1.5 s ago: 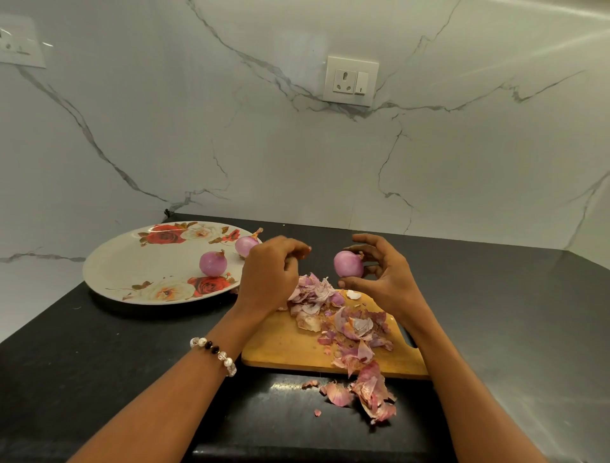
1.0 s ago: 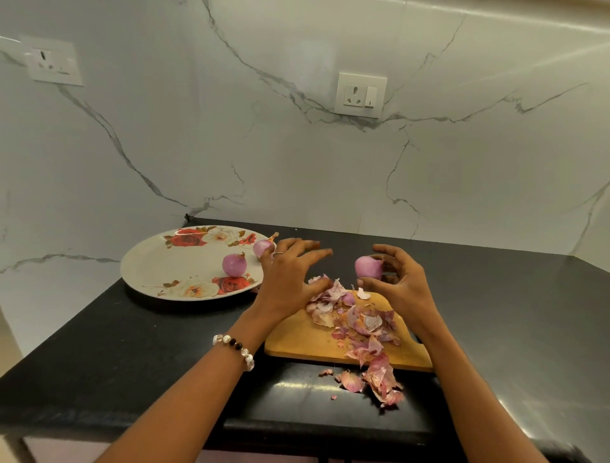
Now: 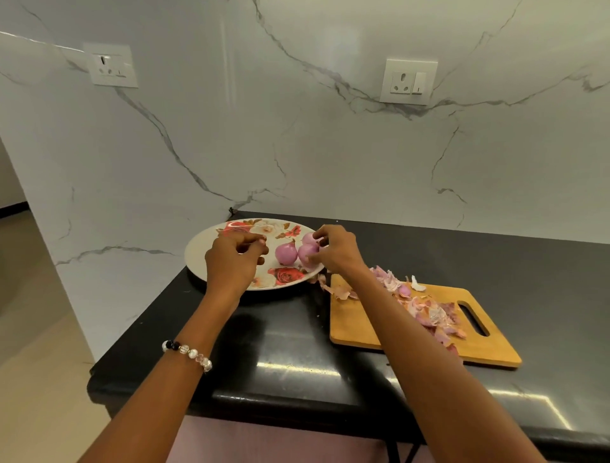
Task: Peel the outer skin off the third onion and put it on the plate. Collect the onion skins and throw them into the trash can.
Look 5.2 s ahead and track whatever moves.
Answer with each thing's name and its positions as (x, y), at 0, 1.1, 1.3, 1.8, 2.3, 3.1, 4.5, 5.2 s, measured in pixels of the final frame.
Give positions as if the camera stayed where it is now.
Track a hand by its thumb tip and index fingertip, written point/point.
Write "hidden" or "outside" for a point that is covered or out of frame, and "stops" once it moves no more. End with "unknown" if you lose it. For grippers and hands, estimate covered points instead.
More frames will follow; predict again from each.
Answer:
wooden cutting board: (419, 320) (427, 296) (433, 274) (435, 269) (429, 262) (572, 303) (592, 347) (592, 347)
pile of onion skins: (417, 307) (445, 295) (446, 279) (450, 339) (450, 339) (450, 339) (436, 339) (401, 308)
left hand: (261, 239)/(264, 234) (346, 285)/(348, 266) (340, 272)/(342, 241) (347, 245)/(339, 227) (342, 243)/(335, 227) (449, 260)/(447, 246) (417, 342)/(357, 287) (392, 283)/(358, 268)
right hand: (306, 260)/(314, 239) (481, 301)/(485, 288) (489, 274)/(497, 254) (492, 271)/(500, 255) (489, 262)/(492, 248) outside (409, 372)/(450, 296) (387, 260)/(373, 282)

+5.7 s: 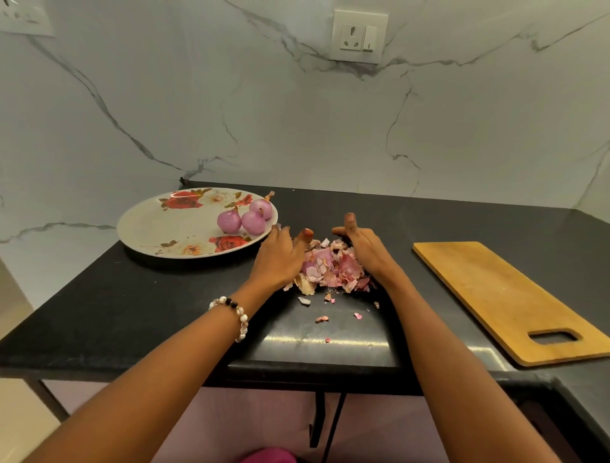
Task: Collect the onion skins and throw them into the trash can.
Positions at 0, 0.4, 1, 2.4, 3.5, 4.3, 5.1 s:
pile of onion skins: (329, 266) (329, 268) (334, 244) outside outside stops
small onion skin scraps: hidden hidden hidden hidden hidden (302, 315) (328, 287)
left hand: (311, 228)/(290, 229) (317, 212)/(319, 235) (317, 217)/(342, 238) outside outside (86, 272)/(103, 270) (287, 218)/(291, 226)
right hand: (349, 213)/(328, 232) (351, 218)/(325, 237) (346, 217)/(315, 240) outside outside (178, 299)/(154, 300) (317, 250)/(320, 258)

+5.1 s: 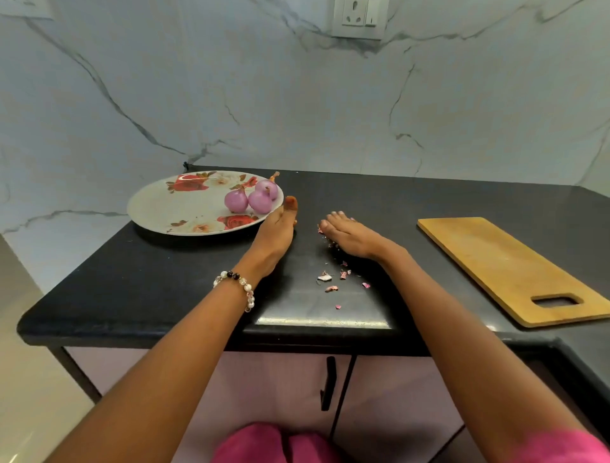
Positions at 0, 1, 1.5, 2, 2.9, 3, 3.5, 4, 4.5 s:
small onion skin scraps: (335, 263) (330, 275) (330, 275) (330, 275) (327, 294) (332, 300) (327, 300) (320, 313) (323, 365)
left hand: (295, 193)/(298, 203) (275, 202)/(289, 210) (309, 212)/(320, 233) (264, 237)/(288, 252) (323, 343)/(370, 357) (323, 342)/(372, 357) (330, 342)/(376, 355) (323, 335)/(368, 350) (324, 343)/(369, 359)
right hand: (325, 226)/(327, 235) (305, 219)/(301, 225) (373, 223)/(341, 239) (350, 208)/(338, 231) (307, 262)/(287, 282) (323, 263)/(299, 294) (319, 252)/(303, 269) (312, 283)/(291, 299) (339, 260)/(311, 278)

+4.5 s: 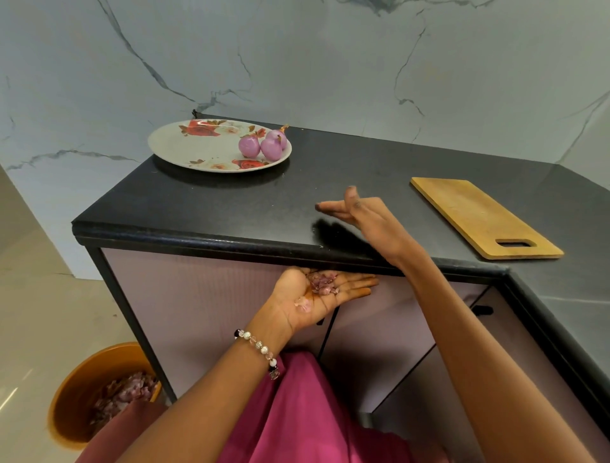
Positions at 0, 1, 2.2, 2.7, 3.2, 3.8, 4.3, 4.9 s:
small onion skin scraps: (322, 284) (240, 311) (85, 385) hidden hidden hidden hidden hidden
left hand: (326, 262)/(361, 277) (235, 290)/(263, 276) unknown
right hand: (345, 191)/(319, 209) (293, 268)/(270, 266) (81, 360)/(73, 367) unknown

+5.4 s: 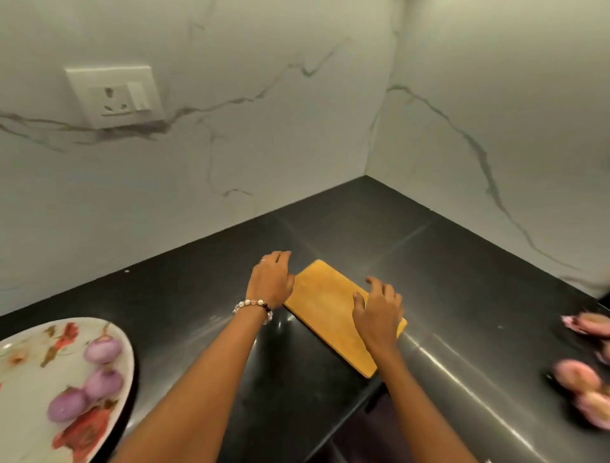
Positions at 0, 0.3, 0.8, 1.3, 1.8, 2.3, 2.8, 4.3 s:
peeled purple onion: (103, 384) (103, 384) (103, 384) (103, 384) (103, 384) (100, 383) (216, 361) (234, 384)
peeled purple onion: (68, 405) (68, 405) (68, 405) (68, 405) (68, 405) (73, 404) (167, 403) (196, 409)
peeled purple onion with stem: (103, 349) (103, 349) (103, 349) (103, 349) (103, 349) (103, 349) (103, 349) (169, 350)
wooden cutting board: (341, 313) (348, 313) (304, 321) (231, 380) (222, 387) stops
left hand: (290, 273)/(287, 250) (310, 289)/(299, 270) (248, 305)/(233, 296) (164, 428)/(142, 418) (93, 432)/(91, 421) (80, 415)/(61, 385) (187, 413)/(164, 386) (63, 382)/(69, 375)
right hand: (356, 296)/(367, 283) (377, 337)/(399, 332) (345, 315)/(355, 299) (270, 328)/(269, 310) (222, 342)/(215, 329) (96, 395)/(91, 366) (216, 382)/(205, 352) (158, 381)/(154, 349)

